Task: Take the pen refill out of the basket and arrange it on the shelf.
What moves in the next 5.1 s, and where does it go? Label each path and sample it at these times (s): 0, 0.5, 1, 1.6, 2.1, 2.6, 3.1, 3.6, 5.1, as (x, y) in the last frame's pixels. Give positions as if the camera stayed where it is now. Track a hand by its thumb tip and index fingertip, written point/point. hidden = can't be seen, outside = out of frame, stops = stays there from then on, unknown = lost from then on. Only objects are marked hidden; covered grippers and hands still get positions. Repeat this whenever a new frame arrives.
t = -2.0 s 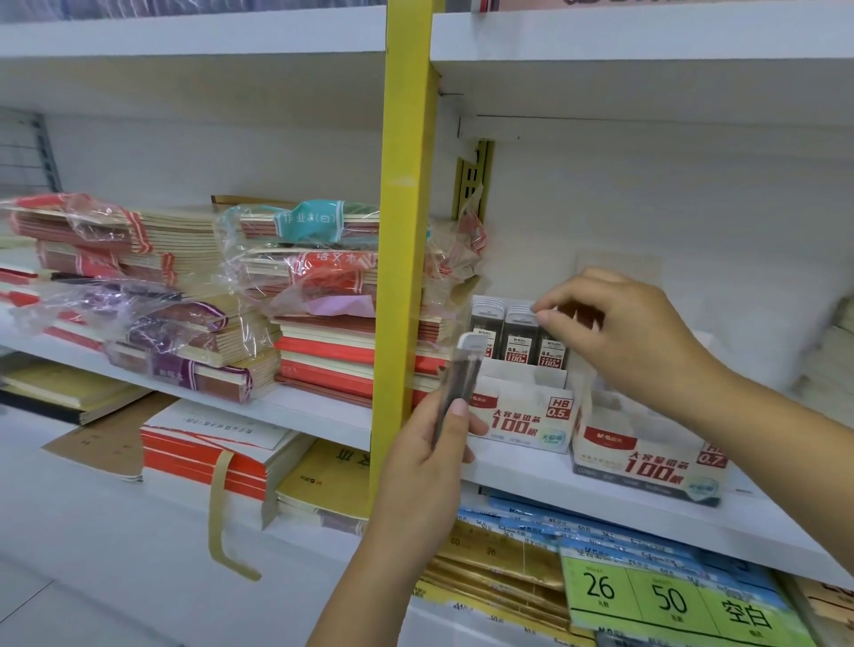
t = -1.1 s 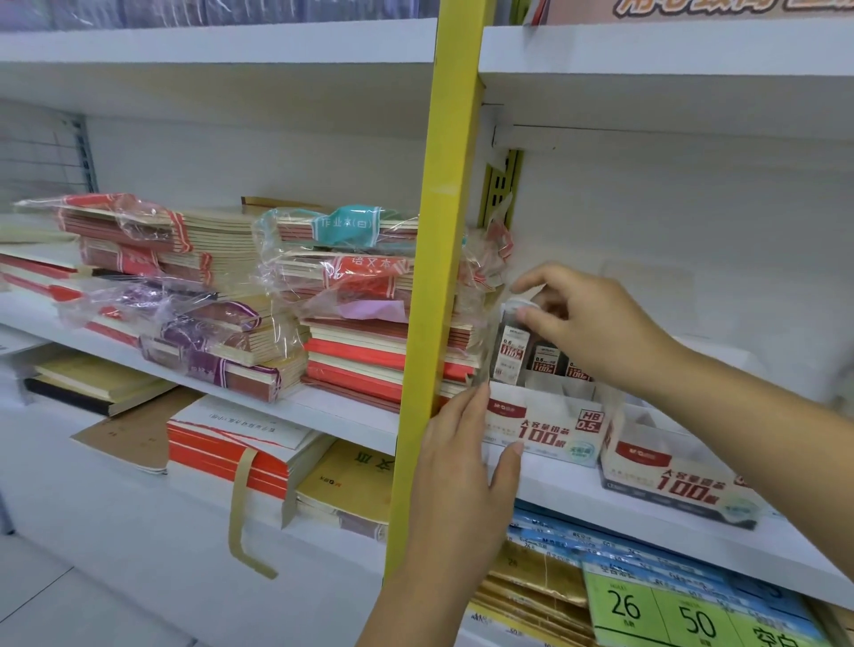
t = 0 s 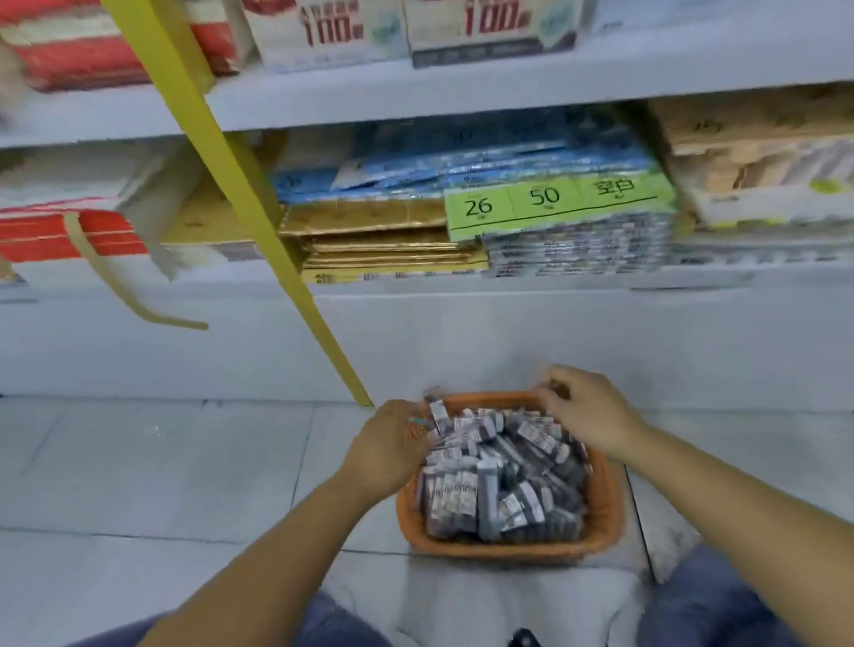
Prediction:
white-capped pencil lead case: hidden (532, 431) (532, 451) (503, 408) (507, 331) (473, 234) (439, 14) outside outside
white-capped pencil lead case: hidden hidden hidden hidden (462, 287) (453, 206) (331, 85) outside outside
white-capped pencil lead case: hidden hidden hidden (468, 370) (454, 312) (429, 206) (276, 74) outside outside
white-capped pencil lead case: hidden hidden hidden (448, 420) (410, 318) (389, 270) (261, 174) (120, 87) (97, 76)
left hand: (428, 436)/(426, 408) (452, 454)/(445, 423) (460, 457)/(455, 446) (459, 386)/(469, 396) (475, 319)/(457, 298) (451, 241)/(444, 231) (313, 116)/(305, 104) (158, 17)/(150, 7) outside
right hand: (540, 389)/(532, 394) (532, 433)/(536, 415) (532, 459)/(540, 444) (507, 429)/(499, 398) (515, 348)/(516, 304) (472, 208)/(471, 167) outside outside outside

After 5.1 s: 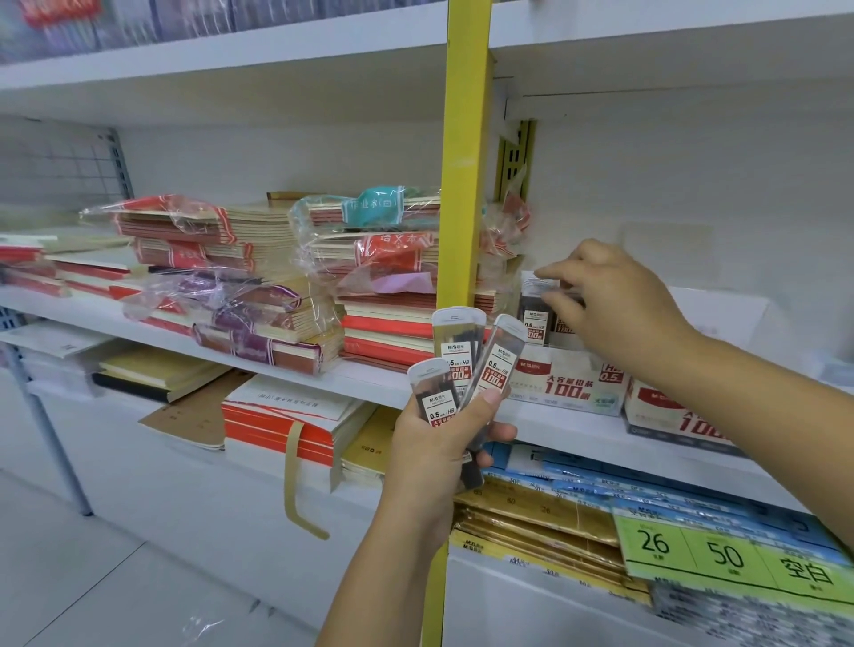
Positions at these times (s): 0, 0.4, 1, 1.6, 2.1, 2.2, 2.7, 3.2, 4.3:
white-capped pencil lead case: (495, 371) (564, 271) (534, 314) (536, 289) hidden hidden hidden hidden hidden
white-capped pencil lead case: hidden hidden (484, 355) (524, 358) (539, 301) (537, 305) stops
white-capped pencil lead case: (458, 358) (459, 356) (460, 359) (472, 362) (464, 366) (469, 367) (515, 368) (577, 308) (574, 304)
white-capped pencil lead case: (442, 416) (448, 419) (445, 417) (456, 421) (449, 419) (451, 421) (486, 419) (490, 400) (595, 293)
left hand: (500, 390)/(478, 369) (479, 369)/(497, 381) (468, 378)/(485, 386) (481, 381)/(478, 363) (470, 376)/(470, 365) (474, 378)/(475, 367) (514, 386)/(517, 370) (501, 386)/(515, 373) (543, 399)/(527, 344)
right hand: (542, 289)/(534, 268) (585, 247)/(597, 222) (533, 292)/(532, 279) (542, 310)/(533, 296) (541, 272)/(543, 255) (535, 274)/(540, 261) (515, 342)/(501, 327) (577, 286)/(578, 267) (612, 247)/(617, 224)

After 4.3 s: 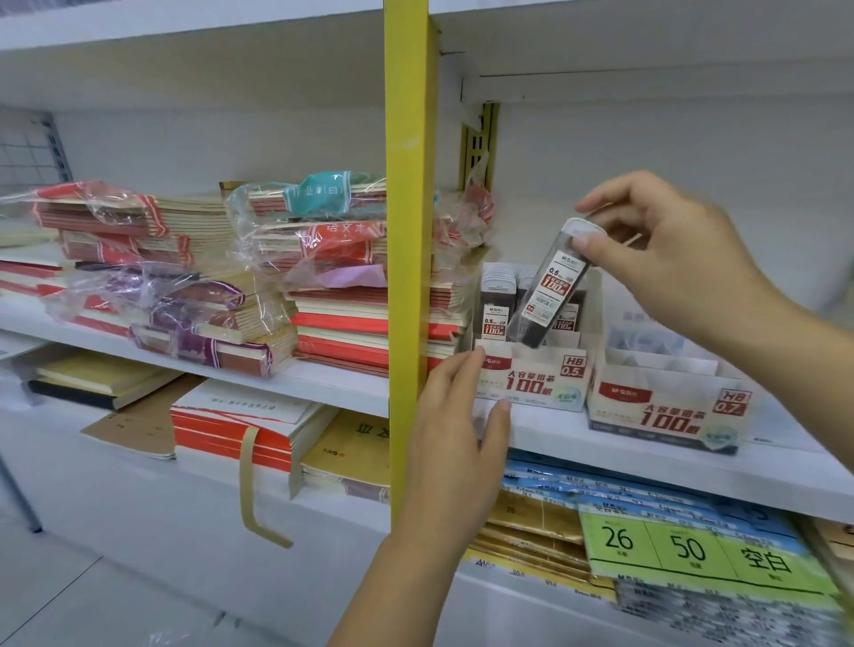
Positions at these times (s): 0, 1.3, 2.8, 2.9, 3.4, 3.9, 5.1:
white-capped pencil lead case: (554, 284) hidden hidden hidden hidden (534, 314) (534, 314)
white-capped pencil lead case: hidden hidden hidden hidden outside outside (680, 350)
white-capped pencil lead case: hidden hidden hidden hidden hidden outside (557, 450)
white-capped pencil lead case: hidden hidden outside outside outside outside (508, 453)
white-capped pencil lead case: hidden hidden outside outside outside (568, 635) (478, 422)
left hand: (503, 397)/(486, 339) outside outside outside outside outside (560, 452)/(550, 442)
right hand: (569, 235)/(573, 210) outside outside outside outside outside (705, 332)/(739, 297)

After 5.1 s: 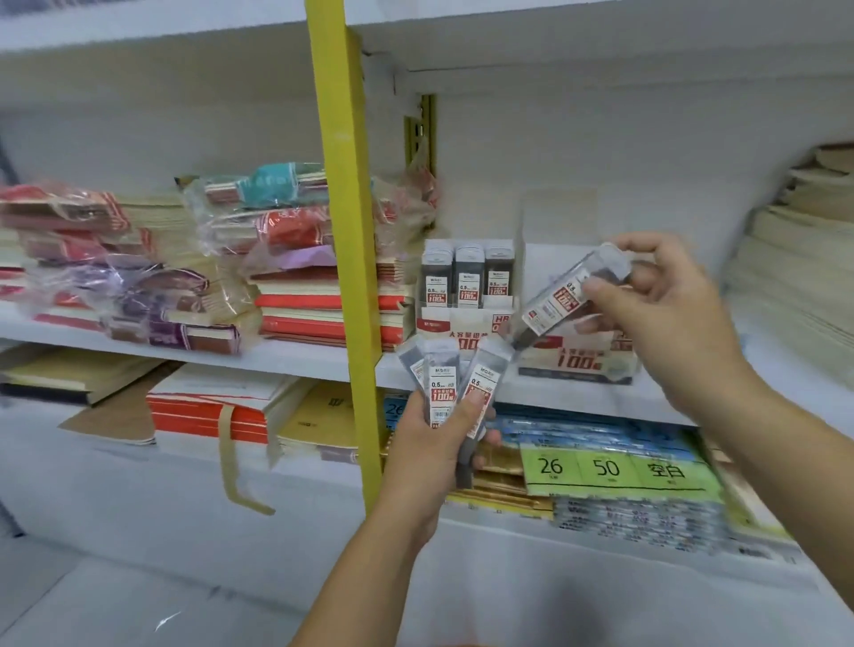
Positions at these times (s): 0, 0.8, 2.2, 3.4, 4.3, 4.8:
white-capped pencil lead case: (566, 296) (463, 278) hidden hidden hidden hidden
white-capped pencil lead case: (482, 387) (428, 345) (462, 280) hidden hidden hidden
white-capped pencil lead case: (443, 394) (370, 341) (384, 336) (447, 263) (429, 255) (429, 255)
white-capped pencil lead case: (418, 371) (363, 331) (381, 339) (408, 351) (464, 290) (452, 358)
white-capped pencil lead case: hidden hidden hidden hidden (415, 367) (385, 355)
left hand: (483, 388)/(478, 382) (427, 349)/(420, 340) (420, 339)/(418, 330) (420, 346)/(426, 334) (443, 338)/(433, 327) (417, 332)/(403, 319)
right hand: (584, 280)/(602, 250) (465, 250)/(460, 240) (466, 251)/(460, 239) (472, 237)/(467, 221) (488, 259)/(479, 227) (442, 347)/(411, 299)

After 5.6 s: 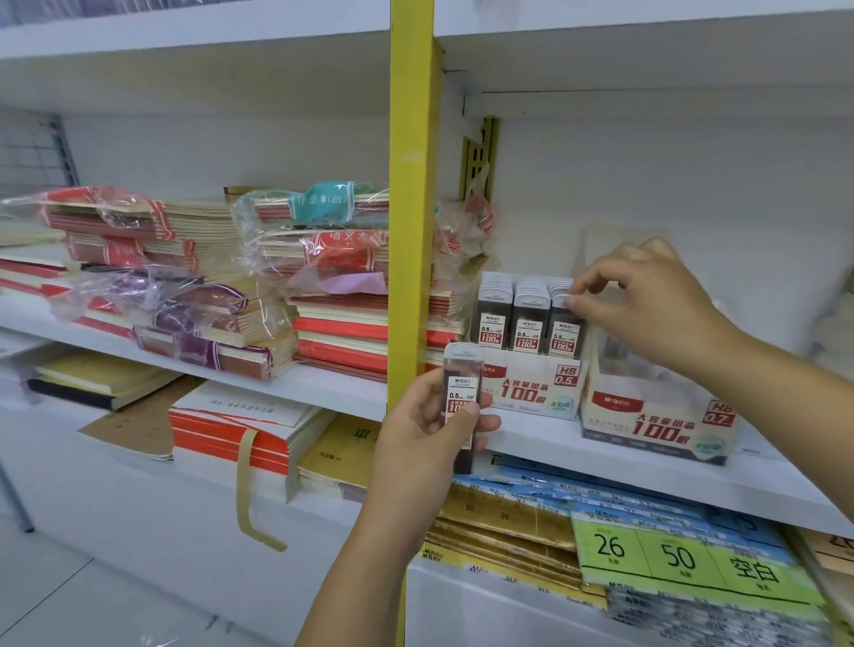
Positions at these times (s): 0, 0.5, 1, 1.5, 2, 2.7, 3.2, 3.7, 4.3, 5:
white-capped pencil lead case: (564, 328) (570, 299) hidden hidden hidden hidden hidden hidden hidden hidden
white-capped pencil lead case: (462, 403) (502, 399) (578, 308) (564, 324) stops
left hand: (469, 400)/(470, 367) (510, 396)/(498, 372) (539, 418)/(513, 343) (533, 426)/(517, 352) outside outside outside outside outside outside
right hand: (563, 296)/(567, 294) (510, 346)/(492, 316) (581, 279)/(567, 257) (583, 288)/(572, 259) outside outside outside outside outside outside

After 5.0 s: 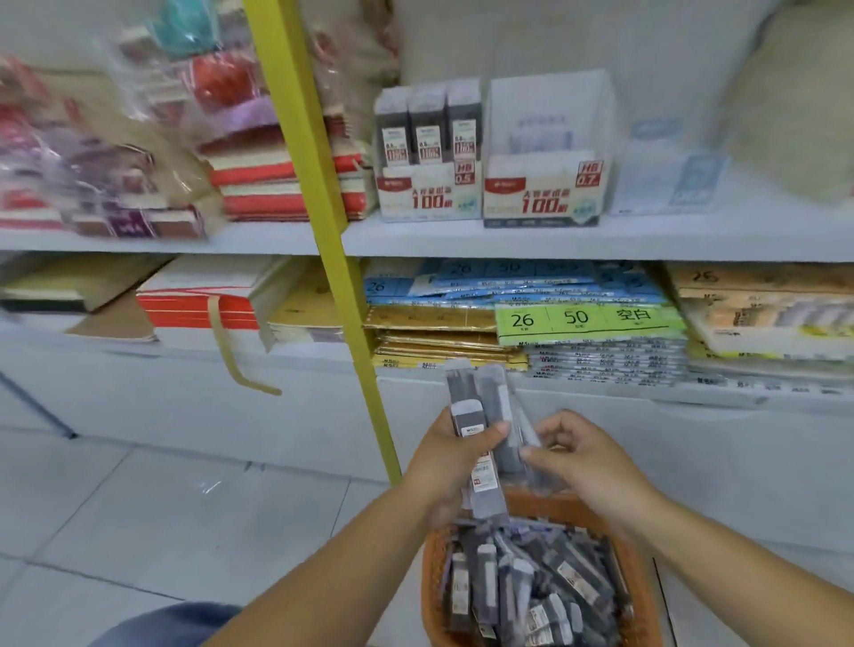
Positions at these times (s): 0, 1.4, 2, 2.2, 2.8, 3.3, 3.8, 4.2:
gray-capped pencil lead case: (526, 434) (496, 251) (486, 73) (487, 98) outside stops
gray-capped pencil lead case: (498, 414) (459, 267) (438, 201) (445, 203) (479, 200) (477, 173) (499, 171) (520, 59)
bunch of pencil lead cases: (474, 443) (420, 288) (393, 200) (401, 200) (423, 198) (427, 199) (409, 198) (389, 185)
left hand: (505, 432)/(497, 417) (464, 270)/(449, 248) (439, 193)/(420, 176) (448, 198)/(431, 178) (478, 202)/(468, 181) (489, 211)/(476, 189) (470, 197)/(447, 175) (454, 185)/(421, 158)
right hand: (518, 449)/(532, 444) (506, 259)/(508, 184) (513, 74)/(508, 45) (503, 90)/(508, 81) (466, 135)/(457, 114) (460, 122)/(462, 109) (508, 104)/(498, 93) (531, 11)/outside

